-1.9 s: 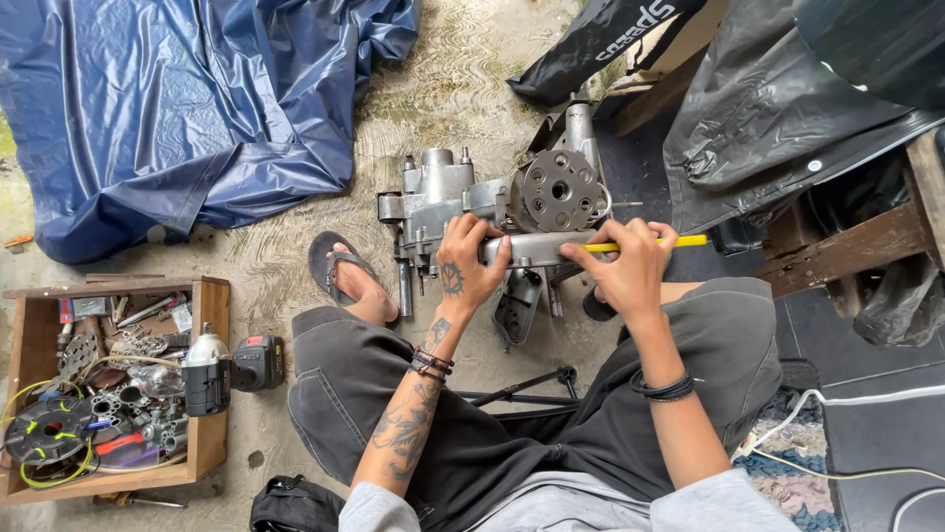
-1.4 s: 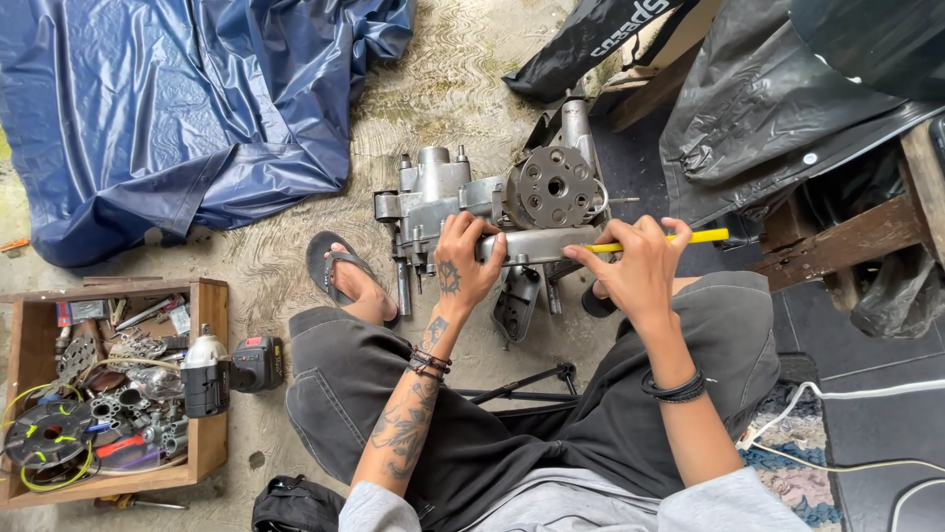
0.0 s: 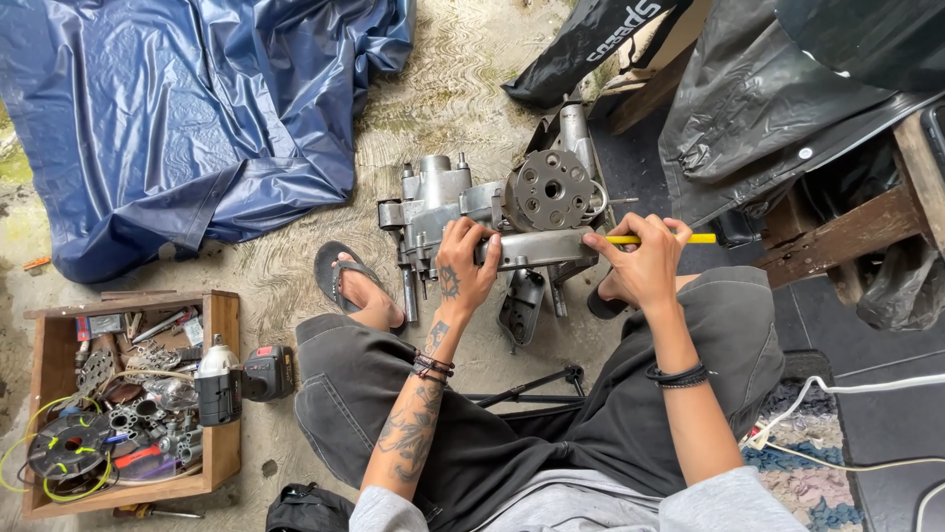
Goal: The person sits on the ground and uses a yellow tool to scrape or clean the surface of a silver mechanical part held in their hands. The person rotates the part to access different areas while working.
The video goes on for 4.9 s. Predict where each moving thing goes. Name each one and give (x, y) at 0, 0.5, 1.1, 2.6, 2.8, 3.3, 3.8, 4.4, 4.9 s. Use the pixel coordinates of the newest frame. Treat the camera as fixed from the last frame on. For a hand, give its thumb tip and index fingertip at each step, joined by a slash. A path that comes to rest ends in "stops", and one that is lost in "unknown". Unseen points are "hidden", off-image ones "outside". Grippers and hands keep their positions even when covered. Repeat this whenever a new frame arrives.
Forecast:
yellow-handled wire brush: (650, 239) (649, 230) (649, 244) (633, 242) (625, 236) (618, 240) (604, 228) (611, 232) (654, 239)
left hand: (495, 234)/(493, 242) (495, 235)/(493, 242) (495, 235)/(494, 241) (479, 221)/(490, 236) stops
right hand: (582, 240)/(611, 242) (584, 230)/(613, 233) (581, 250)/(612, 249) (556, 253)/(591, 249) (547, 246)/(582, 243) (537, 257)/(574, 251) (521, 241)/(558, 235) (529, 257)/(566, 248) (572, 250)/(607, 245)

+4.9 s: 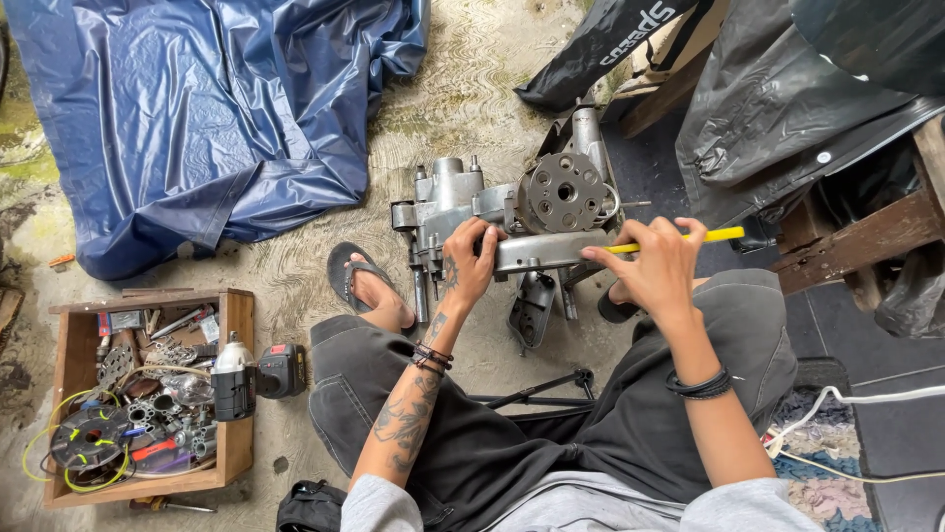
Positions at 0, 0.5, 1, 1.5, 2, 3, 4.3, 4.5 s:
yellow-handled wire brush: (667, 242) (654, 239) (576, 214) (554, 217) (552, 230) (587, 303) (593, 292) (592, 296)
left hand: (493, 225)/(503, 241) (492, 224)/(503, 241) (470, 218)/(497, 233) (454, 216)/(498, 229) (447, 217)/(498, 228) (495, 224)/(501, 233) stops
right hand: (585, 253)/(621, 249) (575, 247)/(610, 245) (499, 239)/(537, 227) (484, 260)/(517, 240) (482, 273)/(512, 255) (566, 280)/(557, 251) (558, 268)/(550, 259) (558, 270)/(549, 259)

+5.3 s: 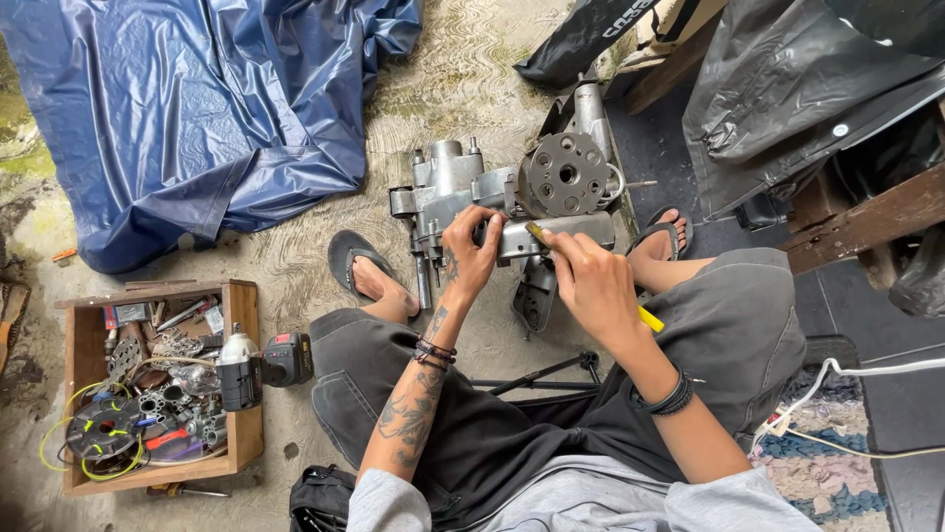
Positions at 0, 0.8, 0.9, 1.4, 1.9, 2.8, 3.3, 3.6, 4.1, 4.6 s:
yellow-handled wire brush: (594, 276) (625, 250) (629, 216) (616, 193) (627, 203) (676, 248) (625, 262) (614, 264) (578, 293) (563, 289)
right hand: (554, 250)/(549, 247) (579, 248)/(571, 248) (587, 236)/(581, 240) (580, 226)/(568, 231) (582, 232)/(578, 240) (635, 231)/(631, 213) (577, 249)/(574, 250) (566, 248)/(562, 246) (564, 276)/(551, 256) (551, 266)/(541, 236)

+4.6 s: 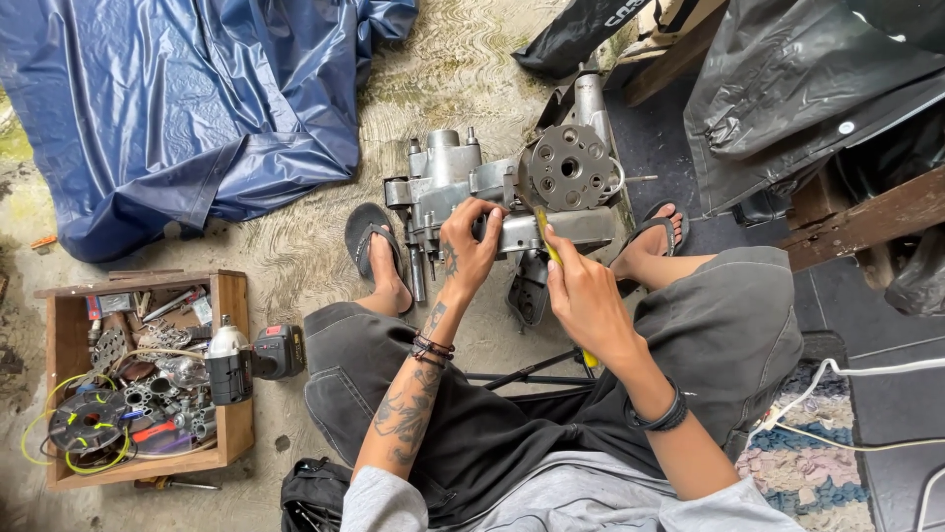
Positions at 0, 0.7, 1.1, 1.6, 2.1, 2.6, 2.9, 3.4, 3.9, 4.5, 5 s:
right hand: (554, 264)/(544, 232) (567, 269)/(553, 241) (561, 273)/(551, 245) (568, 273)/(554, 241) (563, 270)/(551, 240) (582, 257)/(571, 228) (573, 269)/(559, 241) (569, 266)/(557, 240) (569, 263)/(554, 241) (565, 271)/(551, 244) (561, 274)/(548, 243)

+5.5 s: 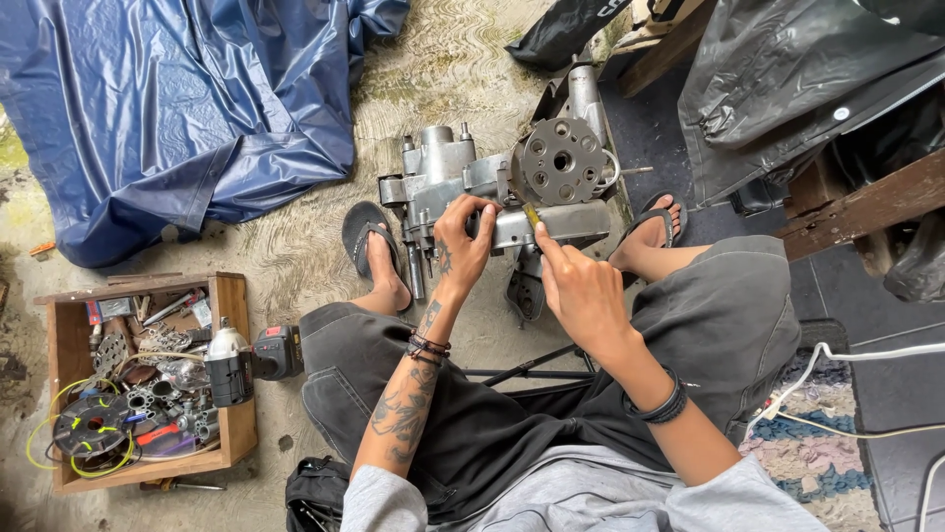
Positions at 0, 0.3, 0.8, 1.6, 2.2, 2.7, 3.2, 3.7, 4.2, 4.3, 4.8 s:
yellow-handled wire brush: (569, 279) (572, 283) (610, 281) (678, 243) (670, 222) (676, 214) (665, 258) (664, 253) (661, 248) (664, 260) (660, 260)
right hand: (547, 260)/(535, 229) (552, 267)/(539, 238) (591, 258)/(577, 237) (658, 233)/(649, 220) (610, 221)/(634, 222) (608, 210)/(634, 213) (631, 231)/(632, 213) (627, 221)/(618, 210) (626, 217)/(617, 206) (627, 228)/(620, 218) (626, 226)/(617, 216)

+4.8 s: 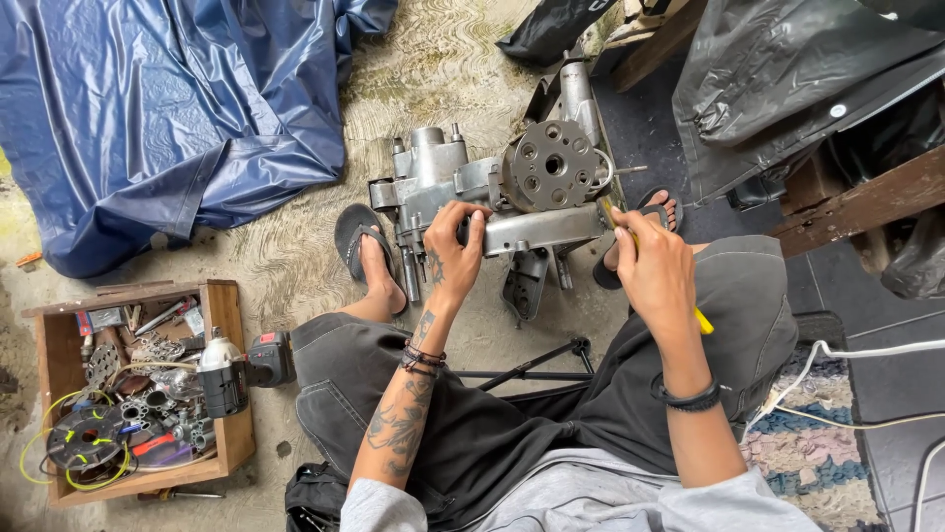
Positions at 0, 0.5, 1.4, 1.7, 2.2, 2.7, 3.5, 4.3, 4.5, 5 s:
yellow-handled wire brush: (656, 266) (657, 265) (654, 256) (656, 279) (659, 274) (654, 271) (650, 263) (669, 228) (668, 212) (663, 215)
right hand: (620, 232)/(612, 222) (620, 232)/(611, 221) (620, 222)/(612, 212) (622, 248)/(615, 237) (626, 242)/(619, 233) (628, 240)/(618, 224) (627, 230)/(619, 215) (624, 222)/(615, 213) (624, 213)/(617, 207) (619, 209)/(612, 206)

